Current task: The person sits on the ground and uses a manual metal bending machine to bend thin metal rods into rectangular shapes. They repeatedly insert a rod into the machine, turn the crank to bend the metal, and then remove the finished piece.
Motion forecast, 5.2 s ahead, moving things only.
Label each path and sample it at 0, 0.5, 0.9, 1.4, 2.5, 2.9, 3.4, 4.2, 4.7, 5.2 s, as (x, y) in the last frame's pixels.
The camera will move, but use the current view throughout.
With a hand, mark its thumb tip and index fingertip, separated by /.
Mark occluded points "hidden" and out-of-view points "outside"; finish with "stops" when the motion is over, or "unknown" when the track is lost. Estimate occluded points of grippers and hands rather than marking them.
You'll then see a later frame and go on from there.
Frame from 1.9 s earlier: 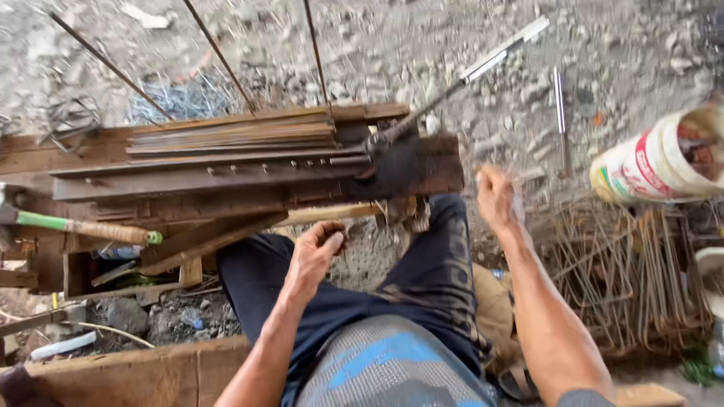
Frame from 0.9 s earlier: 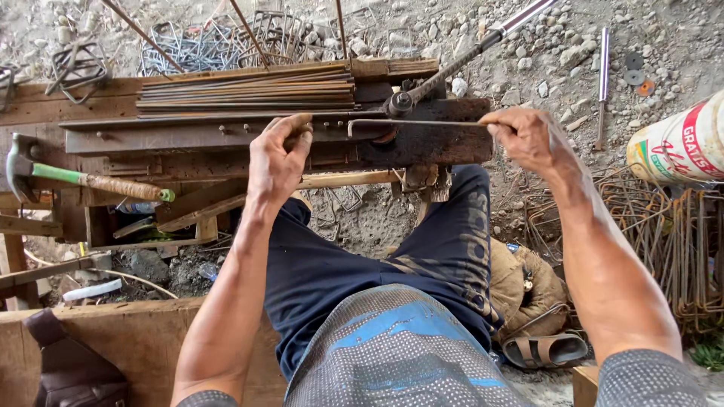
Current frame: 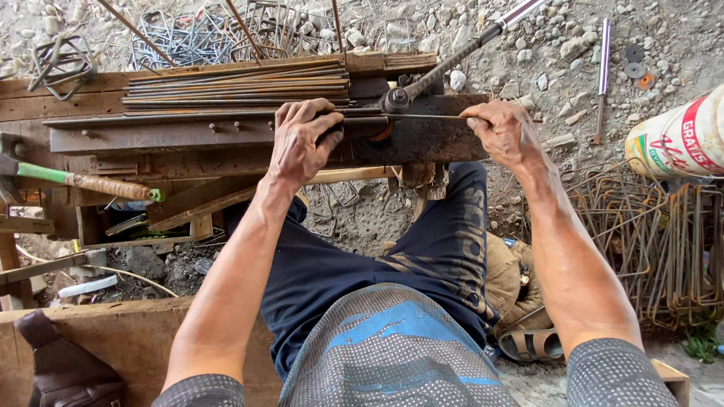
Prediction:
thin metal rod: (407, 116) (417, 114) (421, 114) (430, 110) (415, 164) (406, 166) (392, 172) (395, 171) (397, 173) (368, 180)
metal bender lever handle: (489, 34) (489, 34) (475, 50) (502, 47) (532, 116) (535, 139) (530, 187) (532, 160) stops
left hand: (343, 136)/(341, 118) (342, 129)/(341, 117) (342, 131)/(340, 116) (343, 127)/(338, 114) (450, 211)/(454, 199) (426, 213)/(431, 216) (394, 223)/(401, 222) (416, 247)/(415, 254) (413, 251)/(418, 234) (377, 274)/(385, 256)
right hand: (469, 121)/(463, 116) (474, 76)/(466, 59) (492, 55)/(469, 39) (495, 56)/(521, 50) (519, 124)/(553, 125) (524, 146)/(558, 155) (525, 192)/(545, 204) (516, 166)/(546, 175) (524, 156)/(546, 167) (527, 156)/(544, 163)

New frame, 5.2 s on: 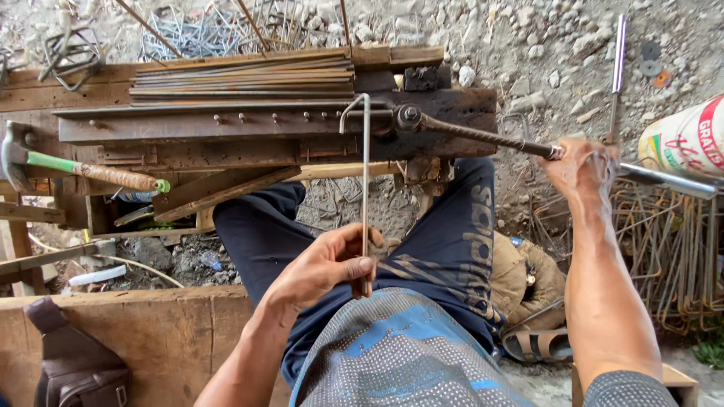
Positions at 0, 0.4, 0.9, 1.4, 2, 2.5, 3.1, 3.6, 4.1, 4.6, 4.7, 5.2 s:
thin metal rod: (366, 170) (354, 171) (352, 162) (373, 147) (373, 90) (376, 98) (376, 98) (383, 71) (381, 106) (373, 108) stops
metal bender lever handle: (541, 150) (541, 150) (542, 148) (490, 19) stops
left hand: (373, 264)/(382, 247) (370, 261)/(377, 251) (368, 255)/(377, 243) (410, 233)/(412, 223) (333, 94)/(340, 89) (338, 92)/(348, 94) (340, 87)/(347, 101) (334, 90)/(345, 80) (344, 150)/(349, 126) (351, 157)/(339, 123) (351, 153)/(339, 123) (346, 157)/(336, 117)
right hand: (534, 151)/(551, 159) (531, 151)/(555, 158) (531, 150)/(555, 158) (374, 180)/(374, 168) (432, 85)/(422, 84) (420, 98)/(428, 112) (418, 103)/(427, 120) (440, 80)/(446, 101) (440, 108)/(438, 122) (438, 105)/(440, 109) (438, 103)/(439, 106) (437, 107)/(440, 114)

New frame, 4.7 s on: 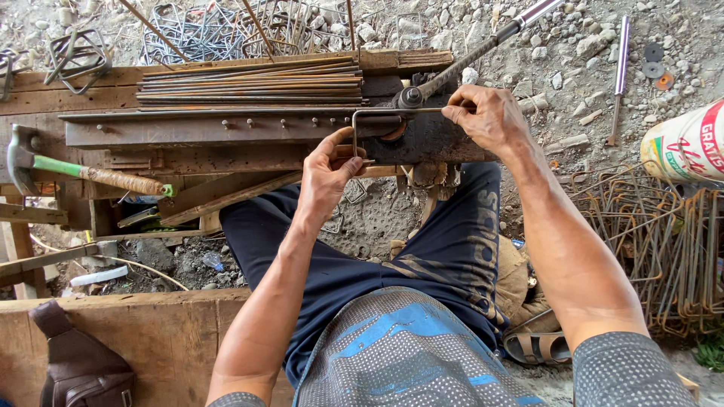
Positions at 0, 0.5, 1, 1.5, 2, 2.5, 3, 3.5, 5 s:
thin metal rod: (382, 111) (384, 114) (385, 115) (388, 114) (403, 113) (399, 113) (400, 123) (394, 133) (394, 127)
metal bender lever handle: (508, 31) (508, 31) (508, 31) (508, 31) (494, 35) (519, 44) (548, 101) (546, 164) (546, 164)
left hand: (362, 159)/(350, 129) (356, 163)/(347, 124) (363, 174)/(353, 115) (365, 174)/(354, 114) (365, 170)/(353, 115) (364, 172)/(353, 114) (364, 171)/(351, 115) (364, 172)/(344, 108) (406, 202)/(412, 199)
right hand: (449, 110)/(450, 113) (448, 114)/(450, 121) (446, 114)/(448, 115) (451, 109)/(452, 116) (508, 50)/(491, 35) (525, 55)/(540, 48) (541, 104)/(572, 117) (541, 173)/(563, 175) (542, 174)/(563, 176)

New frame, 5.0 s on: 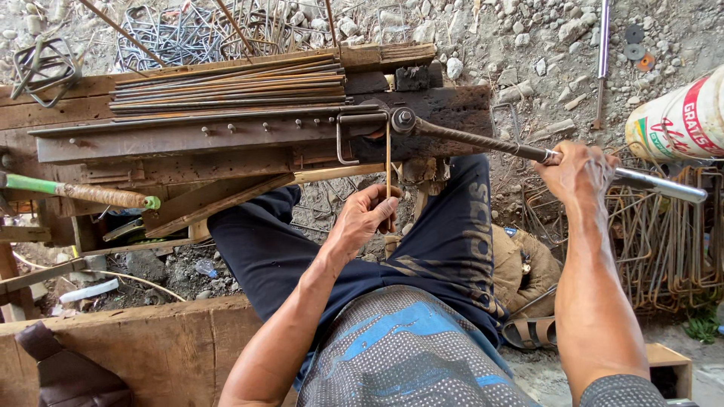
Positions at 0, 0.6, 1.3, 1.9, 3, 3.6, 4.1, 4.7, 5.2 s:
thin metal rod: (379, 124) (383, 124) (374, 155) (369, 124) (371, 139) (370, 140) (369, 138) (358, 102) (347, 115)
metal bender lever handle: (534, 154) (534, 157) (532, 158) (532, 155) (531, 170) (529, 184) (531, 172) (532, 164) (534, 164)
left hand: (395, 200)/(401, 197) (403, 166)/(410, 162) (289, 203)/(318, 182) (286, 144)/(309, 130) (338, 166)/(330, 171) (340, 168)/(329, 175) (334, 166)/(330, 164) (340, 155)/(346, 154) (353, 160)/(357, 158)
right hand: (530, 163)/(551, 165) (534, 163)/(553, 170) (533, 163)/(552, 169) (529, 160)/(551, 166) (524, 176)/(546, 186) (526, 185)/(546, 198) (524, 178)/(546, 186) (530, 169)/(549, 177) (526, 171)/(541, 156)

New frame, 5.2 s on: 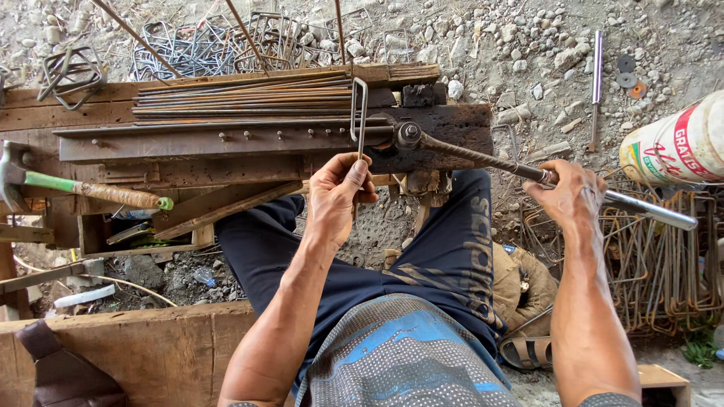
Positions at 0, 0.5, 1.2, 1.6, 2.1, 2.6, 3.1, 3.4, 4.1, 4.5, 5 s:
thin metal rod: (360, 122) (364, 126) (379, 128) (376, 134) (378, 133) (379, 135) (377, 133) (374, 137) (372, 145) stops
metal bender lever handle: (534, 174) (522, 61) (522, 61) (522, 61) (522, 61) (491, 44) (507, 42) (508, 51) (552, 164) (542, 212) (544, 193)
left hand: (364, 164)/(368, 162) (383, 164)/(384, 159) (374, 186)/(377, 166) (384, 176)/(391, 158) (388, 173)/(396, 157) (380, 175)/(395, 156) (382, 172)/(393, 152) (379, 173)/(384, 174) (366, 181)/(385, 174) (391, 175)/(384, 175) (394, 179)/(386, 176)
right hand: (525, 184)/(539, 170) (381, 214)/(378, 201) (460, 158)/(451, 164) (445, 128)/(439, 135) (439, 122)/(437, 124) (478, 87)/(470, 44) (499, 71)/(513, 57) (515, 64)/(505, 51) (528, 168)/(549, 172) (526, 210)/(540, 216) (530, 195)/(543, 203)

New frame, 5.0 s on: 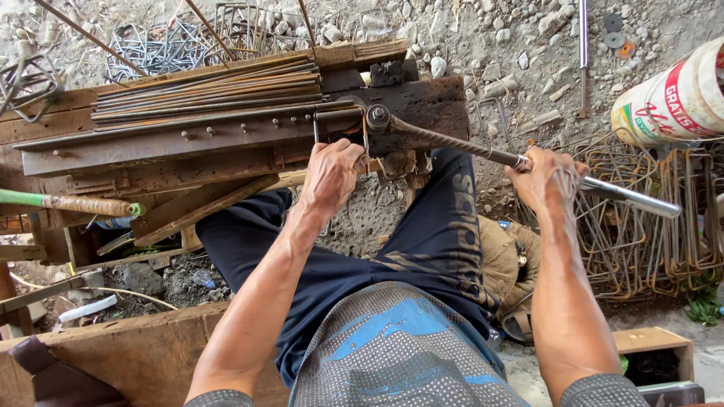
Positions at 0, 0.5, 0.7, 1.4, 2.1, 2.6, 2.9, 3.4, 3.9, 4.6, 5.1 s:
thin metal rod: (343, 128) (342, 134) (341, 133) (341, 132) (306, 74) (342, 128) stops
metal bender lever handle: (508, 159) (504, 138) (505, 132) (504, 115) (504, 117) (503, 118) (505, 117) (508, 110) (498, 59) (451, 1) (461, 9)
left hand: (370, 162)/(363, 160) (350, 166)/(336, 133) (335, 164)/(306, 124) (334, 159)/(334, 149) (275, 82)/(291, 93) (367, 157)/(362, 139) (373, 153)/(362, 136) (371, 152)/(360, 134) (368, 159)/(361, 127) stops
right hand: (512, 166)/(525, 173) (510, 150)/(525, 149) (511, 147)/(528, 145) (514, 134)/(528, 140) (509, 128)/(527, 139) (509, 128)/(526, 135) (508, 126)/(527, 136) (515, 125)/(529, 128) (496, 77)/(519, 82) (459, 33)/(486, 31) (467, 40)/(487, 33)

